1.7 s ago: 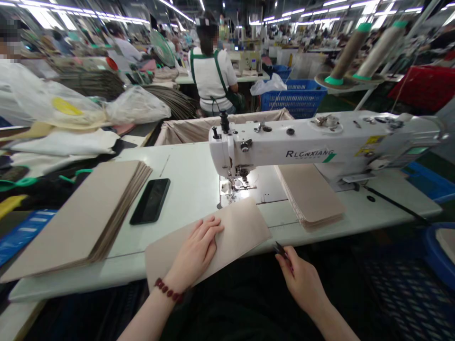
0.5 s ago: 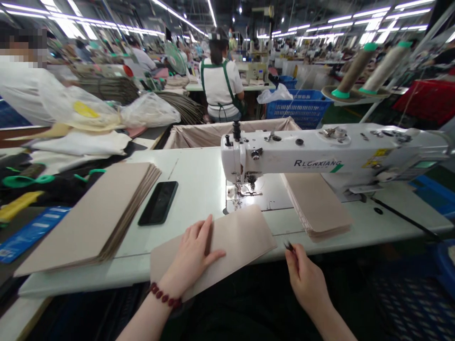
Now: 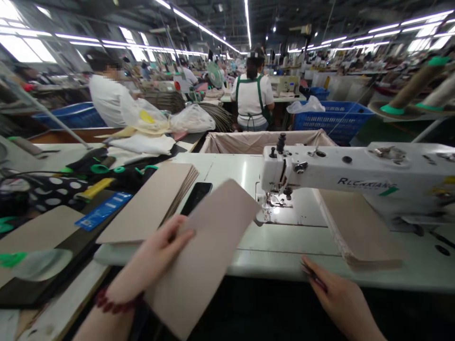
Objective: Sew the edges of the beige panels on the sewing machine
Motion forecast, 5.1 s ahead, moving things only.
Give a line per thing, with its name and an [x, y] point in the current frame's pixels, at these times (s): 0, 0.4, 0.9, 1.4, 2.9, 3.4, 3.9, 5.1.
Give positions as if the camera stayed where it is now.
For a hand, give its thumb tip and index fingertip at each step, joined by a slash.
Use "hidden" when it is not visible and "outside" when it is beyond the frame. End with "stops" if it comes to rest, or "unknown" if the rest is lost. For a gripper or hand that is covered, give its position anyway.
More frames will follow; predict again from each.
thread snips: [313, 277] [353, 256] [316, 287] [276, 242] [273, 229] stops
beige panel: [205, 254] [151, 200] stops
beige panel: [355, 224] [356, 223] [327, 231] [245, 271] [250, 252] [248, 239] [248, 220] [248, 186]
left hand: [192, 231]/[190, 230] [152, 177]/[143, 184] [202, 201]/[201, 191] [255, 248]/[262, 228] [258, 230]/[261, 210] [257, 228]/[261, 212] [256, 228]/[261, 213] [259, 227]/[263, 208]
right hand: [313, 278]/[305, 262] [358, 264]/[342, 249] [321, 290]/[309, 278] [277, 242]/[267, 231] [276, 229]/[266, 214] [276, 230]/[267, 215] stops

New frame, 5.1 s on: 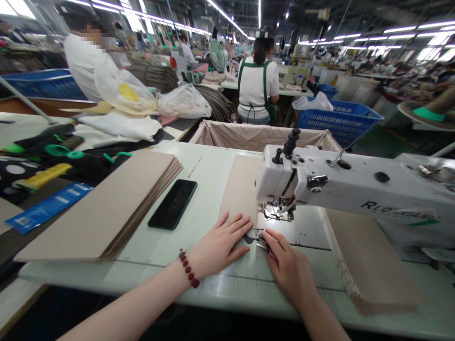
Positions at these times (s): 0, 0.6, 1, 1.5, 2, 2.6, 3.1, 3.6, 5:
thread snips: [267, 249] [269, 251] [269, 250] [269, 248] [264, 272] outside outside [321, 330] [380, 305]
beige panel: [242, 190] [243, 181] [244, 180] [244, 181] [237, 203] [209, 293] [218, 290] [227, 286] hidden
left hand: [250, 249]/[257, 224] [254, 231]/[257, 208] [253, 230]/[257, 209] [252, 231]/[257, 211] [244, 218]/[245, 203] [246, 287]/[259, 264] unknown
right hand: [271, 252]/[263, 234] [272, 252]/[264, 235] [272, 252]/[264, 235] [270, 251]/[264, 236] [264, 283]/[253, 264] outside outside [319, 335]/[316, 338] [383, 317]/[370, 282]

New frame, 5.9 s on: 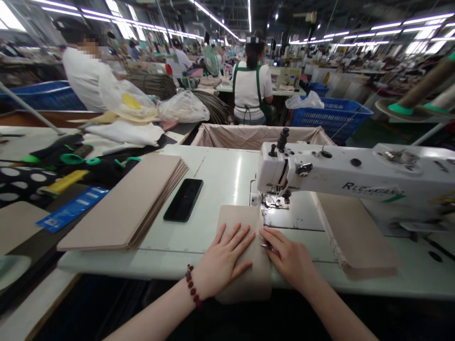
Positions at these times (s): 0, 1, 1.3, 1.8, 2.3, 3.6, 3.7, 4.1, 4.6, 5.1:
beige panel: [243, 254] [242, 259] [242, 258] [242, 256] [240, 239] [243, 193] [243, 190] [243, 181] [244, 176] [244, 176]
left hand: [250, 262]/[256, 234] [252, 240]/[259, 216] [252, 240]/[259, 216] [250, 234]/[257, 215] [249, 233]/[257, 217] [250, 234]/[258, 219] [251, 235]/[259, 220] [256, 224]/[260, 207] [256, 217]/[258, 199] [255, 216]/[259, 200]
right hand: [272, 247]/[262, 230] [272, 240]/[263, 222] [273, 240]/[263, 222] [273, 239]/[263, 221] [274, 241]/[264, 223] stops

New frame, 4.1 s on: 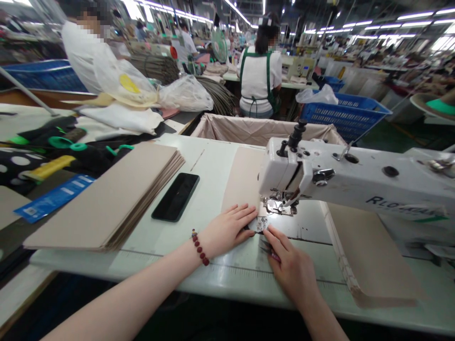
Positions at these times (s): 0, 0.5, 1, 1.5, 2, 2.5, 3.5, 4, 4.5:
thread snips: [272, 252] [271, 251] [271, 251] [270, 248] outside outside [318, 308] [392, 310] [409, 313]
beige panel: [244, 181] [245, 174] [246, 175] [246, 176] [200, 273] [228, 280] [239, 304] [120, 189] [124, 194]
left hand: [255, 232]/[261, 212] [256, 223]/[260, 203] [255, 223]/[261, 204] [255, 221]/[254, 200] [214, 258]/[229, 238] [236, 270]/[259, 259] [220, 287]/[216, 288] [117, 161]/[106, 169] [128, 165]/[116, 158]
right hand: [275, 252]/[265, 231] [275, 252]/[265, 232] [274, 252]/[264, 233] [273, 252]/[266, 233] outside/[260, 325] outside [315, 310]/[310, 281] [389, 314]/[381, 277] [414, 321]/[397, 297]

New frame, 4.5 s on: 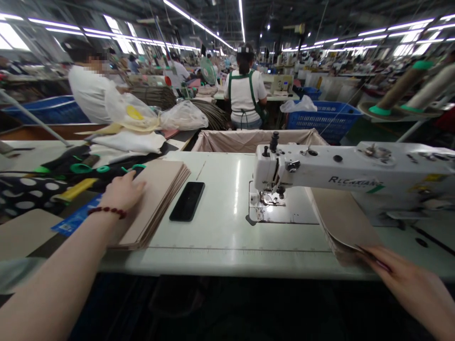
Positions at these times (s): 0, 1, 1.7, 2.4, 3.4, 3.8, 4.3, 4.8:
thread snips: [373, 260] [266, 218] [267, 220] stops
beige panel: [148, 201] [137, 202] stops
beige panel: [344, 218] [240, 257] [244, 250] [244, 242] [242, 210] [242, 197] [242, 185] [243, 177]
left hand: [151, 177]/[139, 173] [246, 235]/[251, 214] [249, 231]/[254, 211] [248, 230]/[254, 213] [248, 231]/[255, 215] [249, 231]/[256, 217] [252, 230]/[257, 211] [254, 215]/[255, 200]
right hand: [374, 263]/[365, 251] [271, 220]/[263, 208] stops

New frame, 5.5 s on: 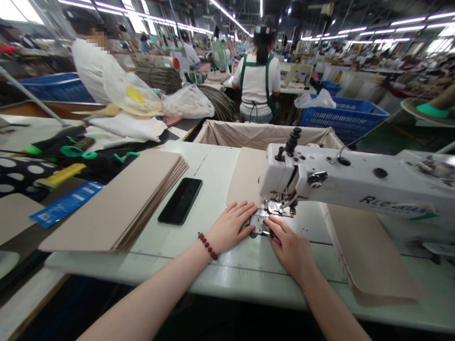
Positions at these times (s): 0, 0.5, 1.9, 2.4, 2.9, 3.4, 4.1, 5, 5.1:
thread snips: [272, 235] [270, 233] [320, 315] [318, 323] [381, 308] outside [267, 232] stops
beige panel: [247, 179] [247, 183] [237, 276] [239, 299] [117, 198] [120, 202] stops
beige panel: [370, 252] [370, 252] [370, 252] [370, 252] [370, 252] [373, 256] [229, 285] [236, 268] [236, 271]
left hand: [255, 227]/[259, 208] [254, 220]/[253, 201] [265, 269]/[272, 249] [225, 282]/[224, 281] [119, 161]/[111, 171] [141, 164]/[132, 163] [243, 260]/[251, 234] [251, 242]/[258, 219] [251, 242]/[258, 219]
right hand: [275, 236]/[266, 220] [276, 238]/[267, 221] [321, 326]/[316, 326] [317, 328]/[306, 297] [392, 319]/[359, 289] [411, 340]/[387, 307] [273, 236]/[263, 217] stops

